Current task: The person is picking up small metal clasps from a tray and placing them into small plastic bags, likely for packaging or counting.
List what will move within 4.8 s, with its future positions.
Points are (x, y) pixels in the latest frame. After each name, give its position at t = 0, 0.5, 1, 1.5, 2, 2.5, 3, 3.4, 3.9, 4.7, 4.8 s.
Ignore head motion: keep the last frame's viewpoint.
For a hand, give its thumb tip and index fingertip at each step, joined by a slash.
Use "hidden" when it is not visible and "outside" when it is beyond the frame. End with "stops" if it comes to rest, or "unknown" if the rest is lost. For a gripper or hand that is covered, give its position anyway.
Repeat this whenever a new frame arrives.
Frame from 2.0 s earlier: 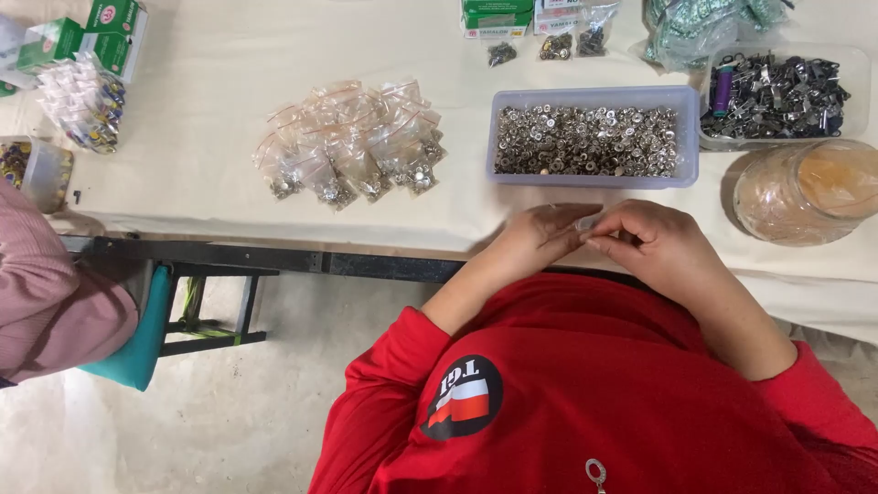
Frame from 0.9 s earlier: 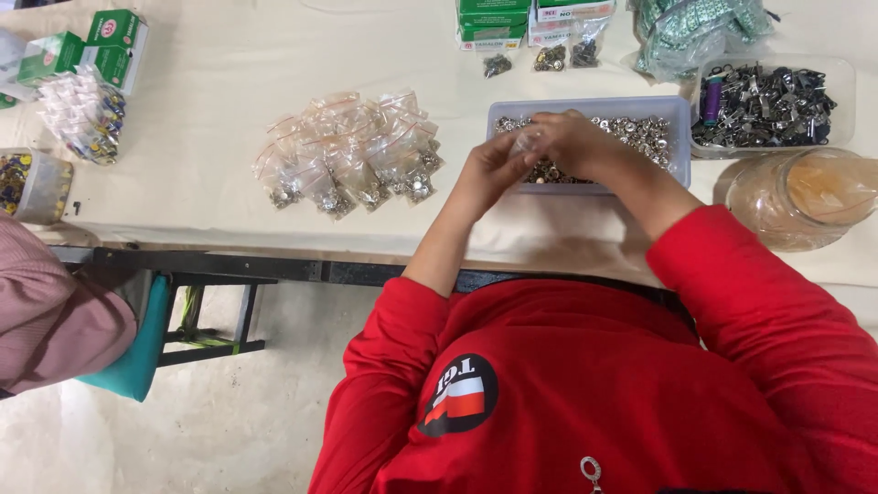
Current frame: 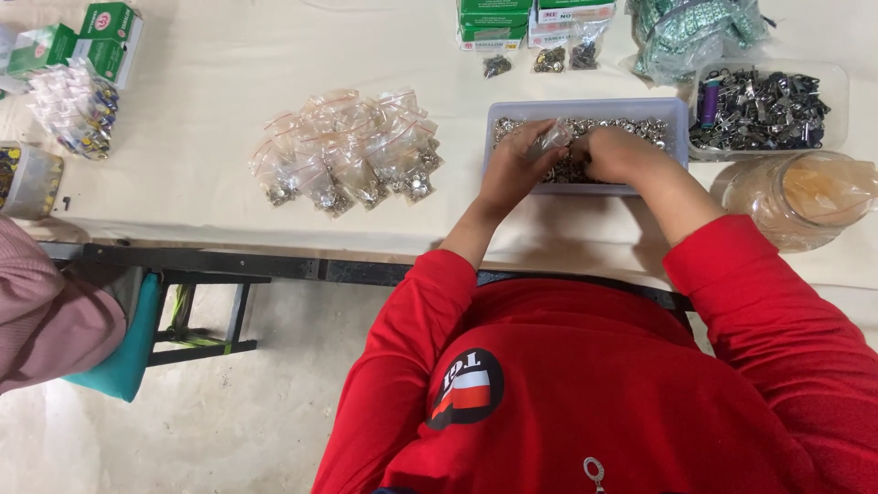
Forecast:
handful of silver clasps: hidden (606, 135) (598, 124) (602, 118) (586, 126) (582, 131) (596, 121) (586, 123) (579, 134) hidden hidden
right hand: (590, 171)/(579, 162) (610, 139)/(607, 123) (591, 131)/(584, 121) (600, 120)/(593, 109) (584, 129)/(577, 121) (586, 134)/(565, 127) (603, 128)/(584, 113) (589, 124)/(578, 117) (585, 130)/(563, 123) (605, 133)/(594, 122) (615, 160)/(605, 134)

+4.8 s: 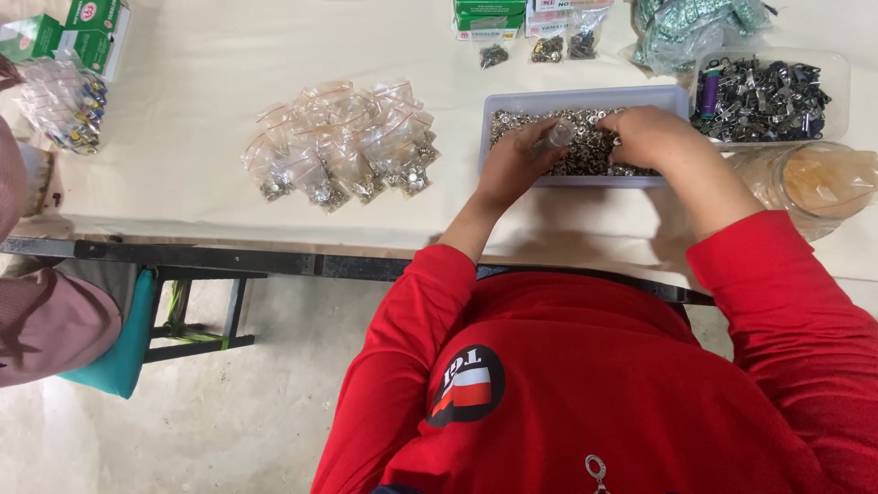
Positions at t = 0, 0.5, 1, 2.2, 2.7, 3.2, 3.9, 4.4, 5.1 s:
handful of silver clasps: hidden hidden (610, 122) (601, 124) (584, 131) stops
right hand: (614, 153)/(603, 126) (600, 154)/(588, 144) (614, 120)/(609, 109) (600, 118)/(596, 109) (580, 122)/(581, 115) (575, 128)/(569, 124) (575, 130)/(568, 127) (589, 131)/(566, 125) (584, 133)/(561, 121)

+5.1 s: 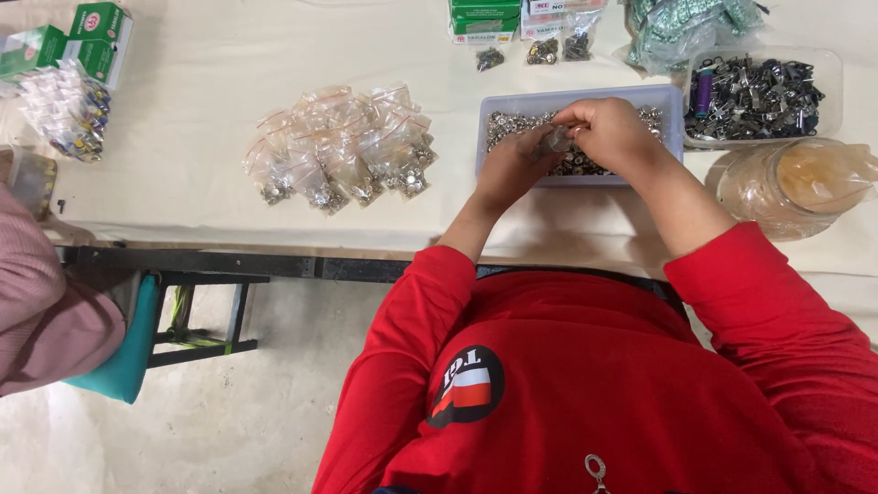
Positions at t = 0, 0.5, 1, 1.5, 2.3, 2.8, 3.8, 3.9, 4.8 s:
handful of silver clasps: hidden hidden hidden hidden (592, 139) (597, 128) (574, 133) stops
right hand: (578, 133)/(555, 121) (583, 129)/(564, 114) (584, 117)/(573, 104) (596, 123)/(576, 123) (595, 152)/(590, 135) (605, 130)/(597, 116) (571, 133)/(567, 121) (567, 134)/(563, 126) (576, 136)/(553, 120)

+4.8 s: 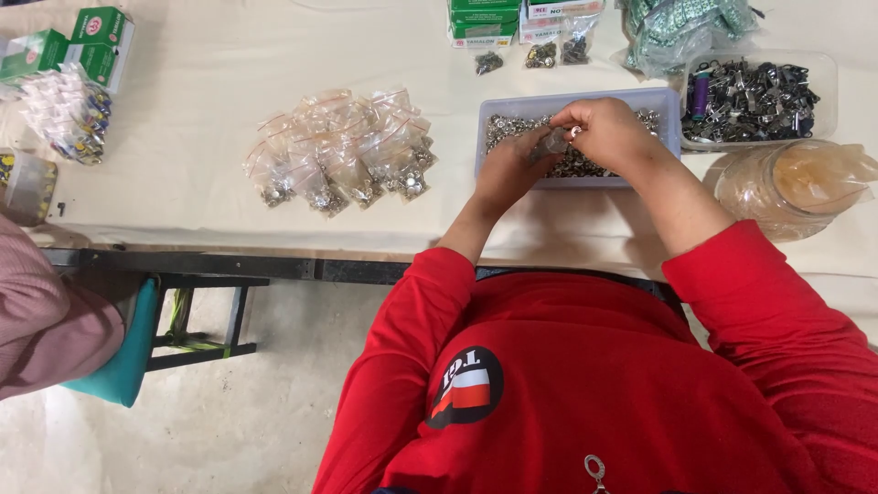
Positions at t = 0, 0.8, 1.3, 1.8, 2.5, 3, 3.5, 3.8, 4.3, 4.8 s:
handful of silver clasps: hidden hidden hidden hidden (580, 126) (578, 127) (573, 126) (563, 135) (566, 136) hidden
right hand: (576, 137)/(553, 122) (587, 124)/(563, 105) (607, 114)/(582, 108) (592, 137)/(584, 139) (581, 130)/(584, 126) (577, 128)/(582, 131) (578, 130)/(574, 121) (567, 136)/(561, 130) (569, 133)/(563, 132) (584, 138)/(563, 133)

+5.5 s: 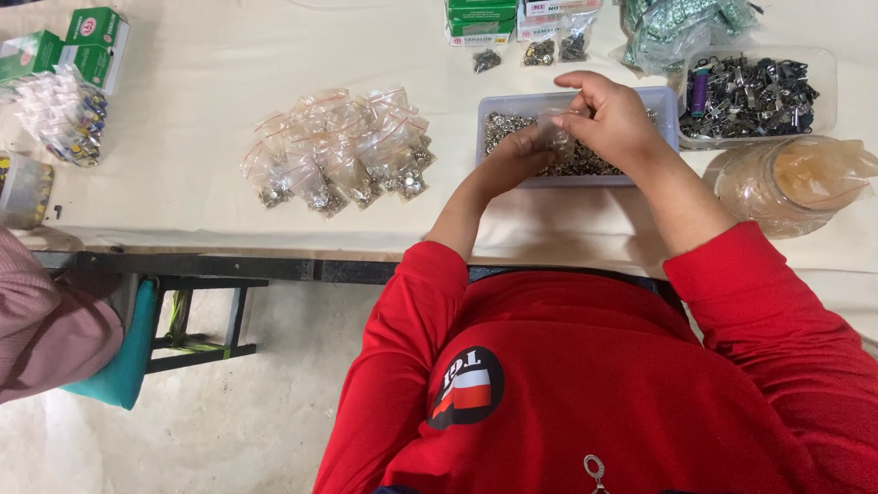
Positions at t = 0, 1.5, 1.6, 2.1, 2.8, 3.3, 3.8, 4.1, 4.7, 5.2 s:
small clear zip bag: (554, 137) (326, 161) (324, 159) (324, 162) (316, 181) stops
small clear zip bag: hidden hidden hidden (827, 165) (624, 180) (570, 205) (570, 220) (565, 237) (508, 208) (495, 140)
left hand: (556, 158)/(572, 126) (367, 186)/(318, 162) (367, 183)/(317, 160) (365, 196)/(315, 177) (581, 189)/(617, 170) (572, 192)/(582, 179) (573, 217)/(586, 199) (568, 248)/(588, 228) (521, 222)/(536, 181) (508, 144)/(500, 106)

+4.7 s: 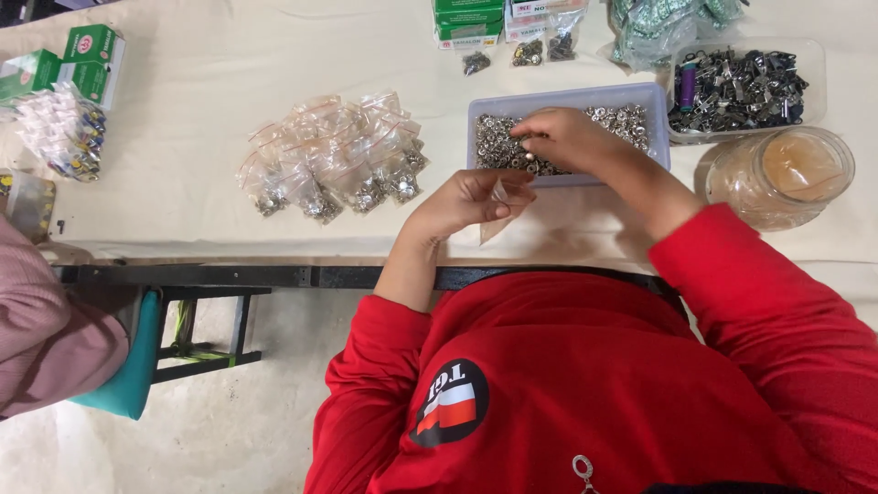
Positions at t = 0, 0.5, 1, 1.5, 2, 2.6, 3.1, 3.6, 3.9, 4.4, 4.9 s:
small clear zip bag: (501, 207) (489, 141) (526, 127) (532, 133) (536, 135) stops
handful of silver clasps: hidden hidden hidden hidden hidden (591, 131) (595, 126) (569, 134) (568, 128) (568, 130) (589, 126)
left hand: (514, 221)/(528, 180) (501, 144)/(491, 107) (542, 136)/(526, 95) (550, 147)/(537, 105) (551, 149)/(542, 107) (550, 155)/(548, 120) (552, 156)/(547, 118) (555, 154)/(556, 120) (563, 152)/(562, 119) (559, 155)/(558, 123) (554, 155)/(552, 121)
right hand: (523, 137)/(512, 131) (515, 156)/(513, 148) (569, 173)/(557, 161) (616, 171)/(602, 131) (580, 165)/(567, 142) (589, 130)/(584, 114) (594, 121)/(589, 111) (561, 134)/(557, 125) (564, 129)/(559, 117) (560, 137)/(551, 127) (581, 112)/(576, 101)

